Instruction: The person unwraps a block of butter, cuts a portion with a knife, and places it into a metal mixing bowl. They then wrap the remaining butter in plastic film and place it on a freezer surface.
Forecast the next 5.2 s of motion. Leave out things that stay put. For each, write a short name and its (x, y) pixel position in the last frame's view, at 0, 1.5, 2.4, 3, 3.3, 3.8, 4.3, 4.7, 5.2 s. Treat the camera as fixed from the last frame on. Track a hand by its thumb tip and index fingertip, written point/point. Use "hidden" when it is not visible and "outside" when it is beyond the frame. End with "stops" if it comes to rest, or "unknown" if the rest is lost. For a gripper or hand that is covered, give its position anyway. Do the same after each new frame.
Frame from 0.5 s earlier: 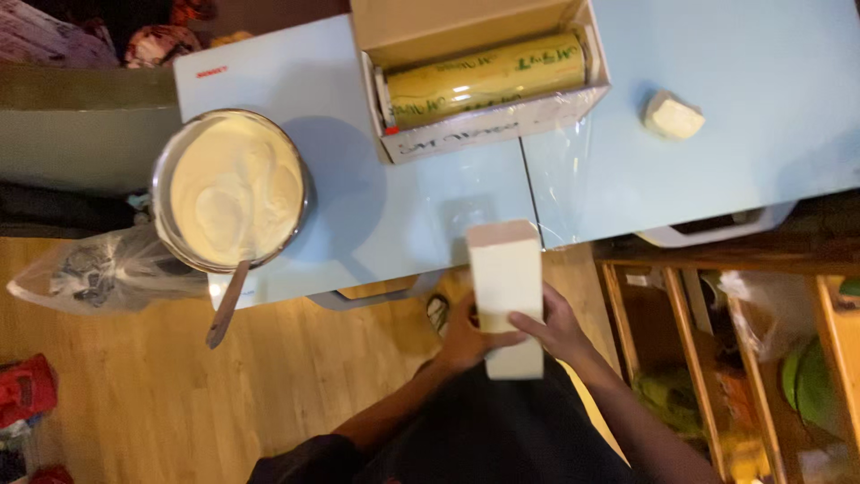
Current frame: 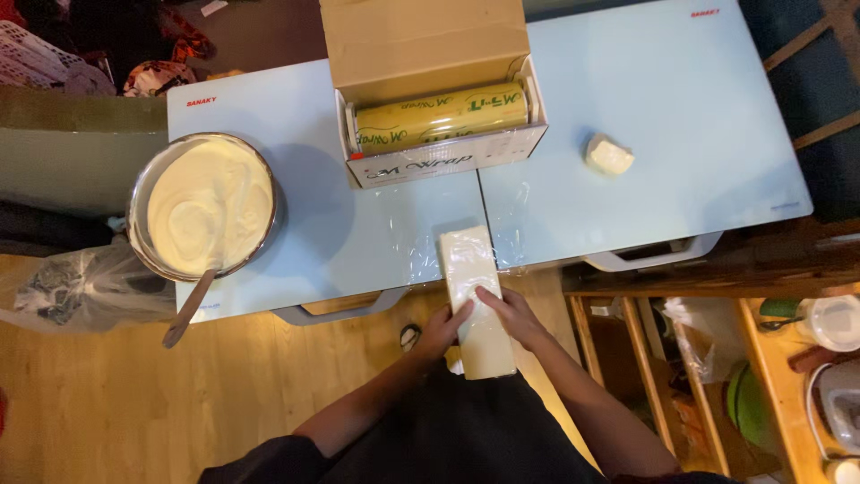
long white butter block: (477, 302) (472, 295) (472, 295) (472, 295) (472, 295) (472, 295) (469, 284) (465, 269) (463, 282)
sheet of clear plastic film: (450, 222) (464, 210) (455, 194) (459, 247) (459, 247) (461, 245) (462, 243) (459, 241) (453, 242)
left hand: (469, 305)/(475, 310) (370, 166)/(374, 165) (378, 165)/(384, 168) (410, 276)/(408, 282) (390, 264)/(378, 273) (409, 237)/(403, 238) (442, 235)/(439, 235) (467, 293)/(473, 270) (442, 232)/(432, 227)
right hand: (481, 290)/(475, 296) (343, 145)/(350, 142) (527, 132)/(528, 148) (513, 271)/(512, 273) (538, 276)/(542, 275) (513, 226)/(520, 231) (482, 227)/(486, 229) (479, 271)/(471, 256) (471, 212)/(462, 211)

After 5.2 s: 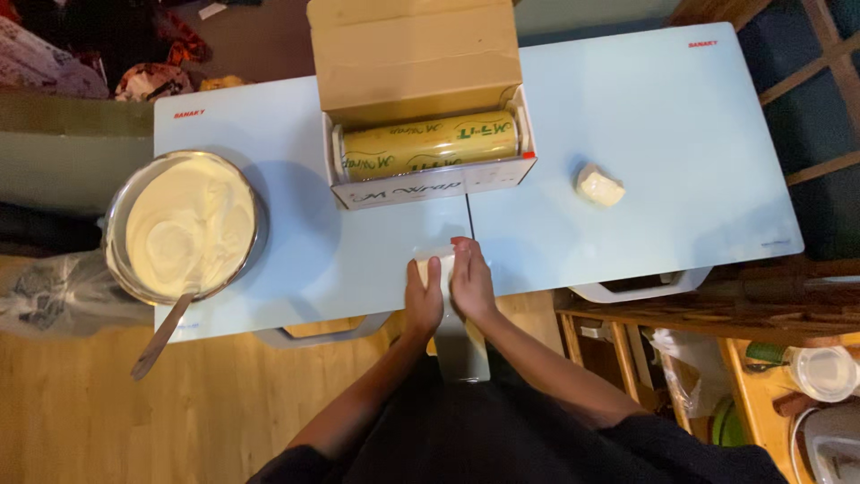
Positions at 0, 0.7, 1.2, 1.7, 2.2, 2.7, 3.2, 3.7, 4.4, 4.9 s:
long white butter block: (454, 312) (445, 217) (450, 213) (426, 266) (422, 251) (414, 224) (370, 335) outside outside outside
small wrapped butter piece: (599, 186) (599, 186) (599, 186) (599, 186) (599, 186) (602, 196) (444, 284) (242, 431) outside outside
cardboard plastic wrap box with roll: (425, 130) (425, 130) (425, 130) (456, 152) (529, 111) (577, 81) (577, 81) hidden hidden hidden
left hand: (433, 263)/(423, 255) (469, 243)/(427, 194) (484, 236)/(439, 187) (473, 265)/(410, 242) (463, 259)/(398, 235) (455, 231)/(376, 230) (352, 340)/(320, 332) outside outside outside
right hand: (462, 245)/(454, 241) (488, 218)/(461, 177) (567, 120)/(572, 118) (540, 105)/(532, 129) (596, 79)/(586, 81) (602, 212)/(618, 178) (446, 296)/(446, 260) (276, 426)/(243, 397) outside outside

